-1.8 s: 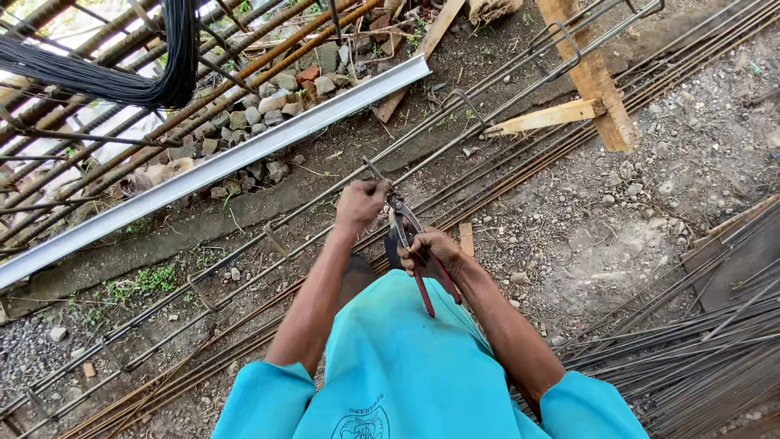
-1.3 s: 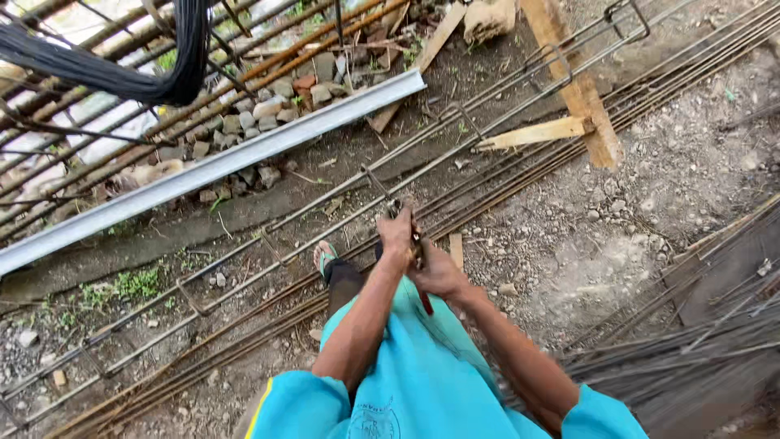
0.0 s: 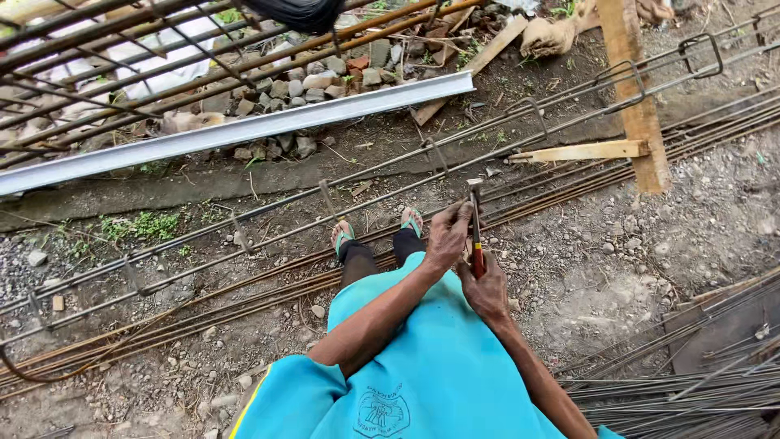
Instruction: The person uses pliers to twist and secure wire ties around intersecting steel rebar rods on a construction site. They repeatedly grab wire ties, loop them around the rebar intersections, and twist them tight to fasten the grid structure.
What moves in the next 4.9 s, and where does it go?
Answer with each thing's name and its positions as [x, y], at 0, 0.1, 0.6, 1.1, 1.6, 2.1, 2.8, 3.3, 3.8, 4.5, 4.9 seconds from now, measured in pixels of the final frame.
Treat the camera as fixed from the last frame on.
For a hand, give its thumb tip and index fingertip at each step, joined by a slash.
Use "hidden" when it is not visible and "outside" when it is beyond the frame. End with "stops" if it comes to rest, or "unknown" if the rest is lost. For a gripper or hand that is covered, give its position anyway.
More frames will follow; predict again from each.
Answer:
red-handled pliers: [475, 229] [472, 228] [422, 253] [430, 227] [371, 234] [434, 213] [341, 183] [334, 177] [323, 154] [330, 147] [344, 160]
narrow rebar cage: [372, 187] [372, 187] [372, 187] [372, 187] [372, 187] [368, 219] [368, 217] [363, 216] [367, 211] [360, 211] [353, 205]
left hand: [477, 203]/[481, 203] [473, 205]/[477, 200] [409, 233]/[409, 229] [373, 227]/[378, 225] [328, 214]/[334, 207] [329, 182]/[317, 203] [318, 179]/[313, 196] [315, 175]/[316, 180] [318, 180]/[317, 178] stops
right hand: [457, 258]/[470, 260] [450, 260]/[461, 261] [416, 250]/[412, 249] [418, 229]/[418, 234] [359, 239]/[365, 244] [383, 221]/[370, 197] [341, 194]/[339, 183] [332, 193]/[331, 194] [303, 172]/[314, 172] [325, 167]/[343, 161] [341, 181]/[355, 176]

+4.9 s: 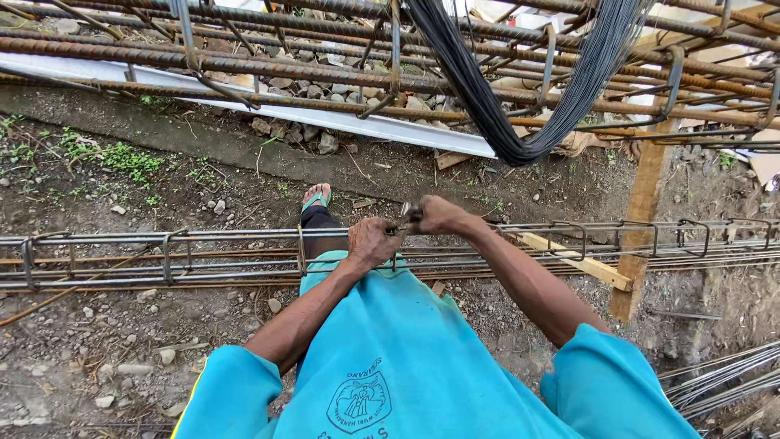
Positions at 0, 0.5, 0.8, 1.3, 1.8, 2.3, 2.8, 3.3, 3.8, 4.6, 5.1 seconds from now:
red-handled pliers: [414, 215] [403, 212] [449, 184] [570, 259] [517, 246] [453, 194] [453, 195] [459, 204] [461, 204] [468, 212] [482, 218]
left hand: [404, 235]/[399, 228] [398, 232]/[397, 229] [399, 233]/[397, 226] [400, 207]/[400, 214] [389, 192]/[393, 200] [396, 191]/[398, 188] [403, 186]/[407, 188] [450, 232]/[443, 214] [447, 228]/[452, 205] [466, 238]/[460, 213] [476, 231]/[465, 224]
right hand: [406, 234]/[417, 232] [396, 229]/[410, 229] [398, 205]/[403, 203] [517, 244]/[516, 234] [530, 260]/[503, 232] [471, 198]/[443, 202] [458, 204]/[452, 200] [479, 209]/[465, 188] [489, 222]/[471, 192] [494, 214]/[497, 211] [512, 217]/[506, 207]

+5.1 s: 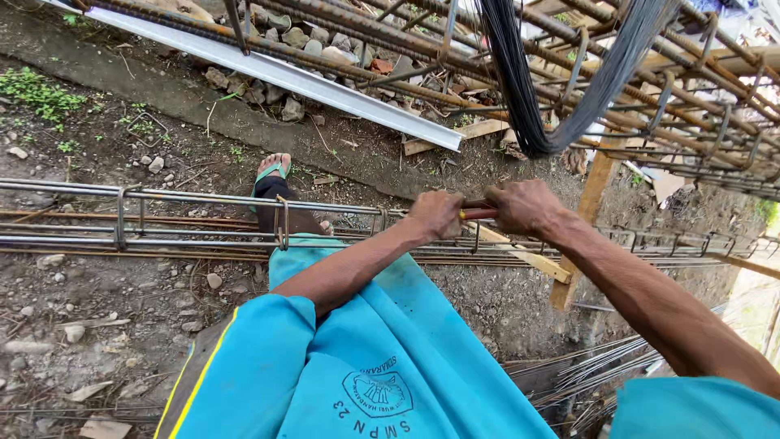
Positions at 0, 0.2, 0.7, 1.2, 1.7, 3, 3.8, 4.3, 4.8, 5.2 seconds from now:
red-handled pliers: [473, 210] [479, 245] [430, 321] [442, 369] [470, 390] [493, 422] [419, 413] [579, 330] [607, 281] [603, 278]
narrow rebar cage: [383, 228] [383, 228] [383, 228] [383, 228] [383, 228] [383, 228] [383, 228] [383, 228] [503, 229] [510, 234]
left hand: [465, 221]/[455, 213] [486, 258]/[469, 245] [425, 329]/[413, 318] [431, 380]/[417, 374] [464, 381]/[451, 381] [466, 402]/[452, 410] [387, 371]/[361, 371] [422, 278]/[425, 233] [386, 257]/[407, 212] [380, 261]/[412, 218]
right hand: [503, 212]/[496, 201] [491, 251]/[500, 229] [439, 328]/[446, 320] [446, 377]/[451, 370] [479, 401]/[477, 395] [486, 427]/[496, 421] [425, 431]/[414, 414] [593, 316]/[584, 314] [614, 269]/[609, 265] [613, 264]/[608, 264]

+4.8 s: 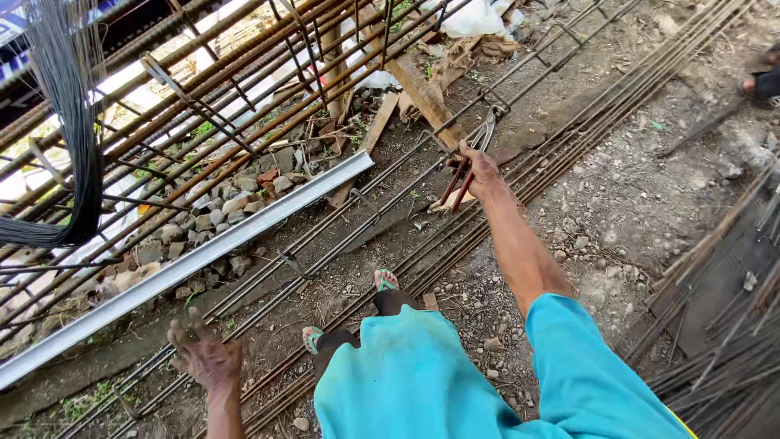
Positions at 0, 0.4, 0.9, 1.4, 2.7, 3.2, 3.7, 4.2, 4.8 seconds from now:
red-handled pliers: [472, 161] [472, 159] [498, 181] [248, 409] [258, 374] [180, 409] [189, 396] [205, 391] [206, 395]
narrow rebar cage: [360, 213] [369, 210] [305, 286] [198, 368] [201, 369] [142, 413] [147, 404] [156, 399] [160, 401]
left hand: [231, 346]/[188, 309] [224, 354]/[193, 310] [244, 363]/[188, 339] [207, 395]/[223, 370] [218, 379]/[184, 351] [106, 415]/[119, 416] [124, 410]/[121, 400] [119, 414]/[121, 406] [118, 415]/[116, 410]
right hand: [458, 146]/[458, 146] [463, 140]/[461, 144] [465, 173]/[486, 172] [235, 412]/[226, 412] [245, 385]/[261, 386] [179, 425]/[186, 421] [185, 414]/[188, 387] [188, 403]/[219, 387] [188, 411]/[203, 383]

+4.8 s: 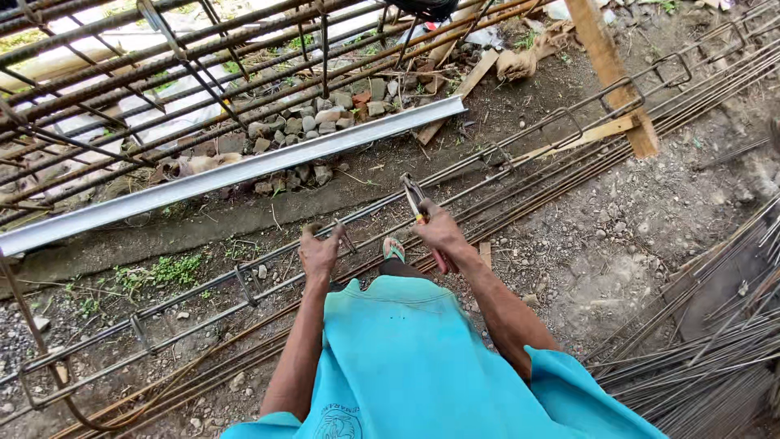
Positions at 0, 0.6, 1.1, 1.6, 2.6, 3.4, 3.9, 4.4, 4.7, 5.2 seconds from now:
red-handled pliers: [424, 222] [419, 233] [400, 236] [400, 253] [348, 223] [350, 219] [347, 217] [344, 212] [340, 199] [343, 197]
narrow rebar cage: [366, 226] [341, 237] [341, 237] [341, 237] [342, 235] [342, 235] [344, 239] [349, 244] stops
left hand: [341, 223]/[322, 226] [301, 225]/[322, 221] [315, 201]/[337, 196] [302, 215]/[300, 208] [329, 208]/[325, 229] [325, 203]/[329, 213] [331, 217]/[334, 216] [342, 225]/[346, 214] [334, 236]/[341, 229] [347, 243]/[347, 237]
right hand: [409, 231]/[416, 214] [413, 243]/[401, 232] [390, 239]/[377, 238] [394, 259]/[391, 259] [354, 228]/[355, 228] [341, 233]/[348, 239] [342, 228]/[342, 235] [346, 219]/[349, 223] [345, 214]/[352, 216] [346, 207]/[353, 213]

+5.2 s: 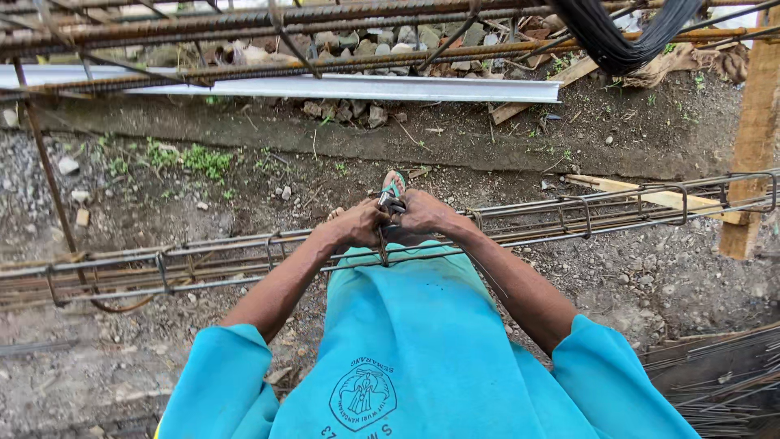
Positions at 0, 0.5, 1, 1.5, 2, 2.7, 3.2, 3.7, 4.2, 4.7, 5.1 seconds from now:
red-handled pliers: [397, 207] [393, 213] [401, 230] [405, 214] [403, 221] [394, 216] [396, 221] [410, 227] [414, 218] [425, 197] [396, 180]
narrow rebar cage: [384, 244] [383, 245] [383, 247] [383, 247] [382, 248] [381, 245] [382, 248] [383, 244] [381, 245] [379, 245] [365, 249]
thin tie wire: [384, 224] [382, 228] [384, 233] [388, 229] [386, 230] [384, 229] [385, 232] [381, 232] [382, 223] [367, 221] [368, 230]
left hand: [382, 242]/[384, 233] [378, 242]/[384, 229] [376, 243]/[379, 234] [379, 244]/[385, 242] [382, 245]/[387, 236] [385, 248]/[383, 241] [383, 245]/[383, 240] [369, 240]/[367, 232] [371, 235]/[372, 226] [365, 217]/[356, 226] [381, 232]/[370, 219]
right hand: [396, 221]/[401, 227] [391, 228]/[397, 233] [398, 238]/[411, 244] [403, 227]/[413, 232] [398, 231]/[408, 236] [398, 228]/[407, 230] [396, 231]/[405, 235] [397, 230]/[404, 235] [391, 230]/[396, 229] [394, 222]/[390, 216] [379, 220]/[377, 220]

